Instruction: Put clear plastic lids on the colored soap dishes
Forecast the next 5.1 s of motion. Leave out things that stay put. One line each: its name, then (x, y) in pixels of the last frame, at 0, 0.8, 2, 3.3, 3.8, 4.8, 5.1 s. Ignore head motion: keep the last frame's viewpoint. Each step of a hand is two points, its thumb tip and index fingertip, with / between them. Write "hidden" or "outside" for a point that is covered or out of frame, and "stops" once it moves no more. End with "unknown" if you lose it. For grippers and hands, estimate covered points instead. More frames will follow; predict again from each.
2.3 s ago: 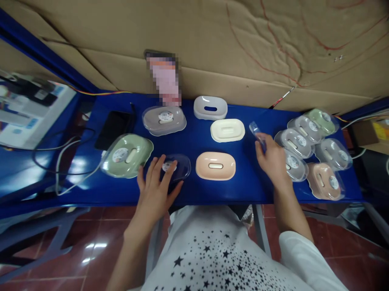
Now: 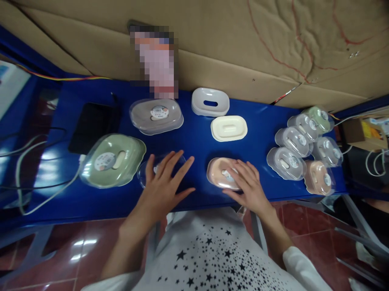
peach soap dish: (225, 174) (256, 133) (256, 128) (272, 113) stops
clear plastic lid with sticker: (225, 172) (258, 131) (257, 127) (273, 110) stops
clear plastic lid with sticker: (162, 170) (201, 175) (201, 171) (199, 169) (203, 167) (190, 157) (179, 164)
cream soap dish tray: (229, 128) (229, 128) (229, 128) (229, 128) (229, 128) (224, 143) (228, 154)
left hand: (192, 182)/(192, 158) (201, 185)/(207, 168) (203, 182)/(208, 164) (200, 179)/(203, 162) (203, 178)/(207, 162) (196, 171)/(188, 150) (184, 173)/(176, 157)
right hand: (224, 189)/(227, 169) (255, 145)/(261, 126) (251, 143)/(267, 120) (286, 158)/(290, 136) (278, 173)/(290, 156) (224, 159)/(221, 140) (211, 122)/(205, 108)

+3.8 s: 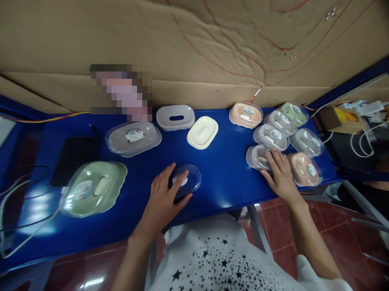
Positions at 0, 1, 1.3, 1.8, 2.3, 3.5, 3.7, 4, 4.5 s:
clear plastic lid with sticker: (184, 179) (171, 170) (162, 179) (162, 173) (190, 158) (191, 161) (191, 161) (200, 171) (228, 122)
cream soap dish tray: (202, 133) (192, 154) (186, 165) (186, 165) hidden hidden hidden hidden hidden
gray slotted soap dish: (175, 117) (175, 117) (170, 118) (194, 152) (194, 160) (192, 164) (192, 164) (200, 174) (228, 124)
green soap dish with clear lid: (94, 188) (94, 188) (94, 188) (94, 188) (94, 188) (94, 188) (94, 188) (94, 188) (127, 177)
left hand: (187, 190)/(187, 173) (177, 184)/(165, 165) (167, 188)/(156, 174) (169, 187)/(154, 172) (196, 169)/(185, 153) (202, 181)/(186, 159) (197, 178)/(187, 159) (194, 191)/(190, 165) (152, 190)/(137, 174)
right hand: (263, 172)/(268, 154) (206, 167)/(200, 150) (185, 135)/(178, 123) (211, 166)/(202, 160) (210, 169)/(199, 165) (207, 170)/(196, 158) (205, 171)/(197, 157) (208, 184)/(203, 170) (202, 178)/(197, 162)

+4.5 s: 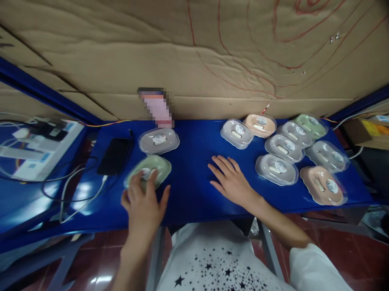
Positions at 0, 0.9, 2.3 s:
green soap dish with clear lid: (149, 173) (217, 138) (217, 138)
left hand: (167, 186)/(157, 170) (209, 175)/(216, 161) (197, 171)/(200, 160)
right hand: (211, 181)/(207, 166) (212, 201)/(207, 194) (206, 171)/(201, 168)

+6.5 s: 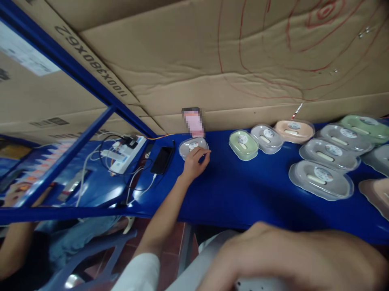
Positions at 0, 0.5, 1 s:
left hand: (206, 154)/(209, 152) (200, 150)/(195, 142) (206, 134)/(193, 120)
right hand: (240, 260)/(206, 253) (231, 183)/(227, 182) (231, 181)/(228, 182)

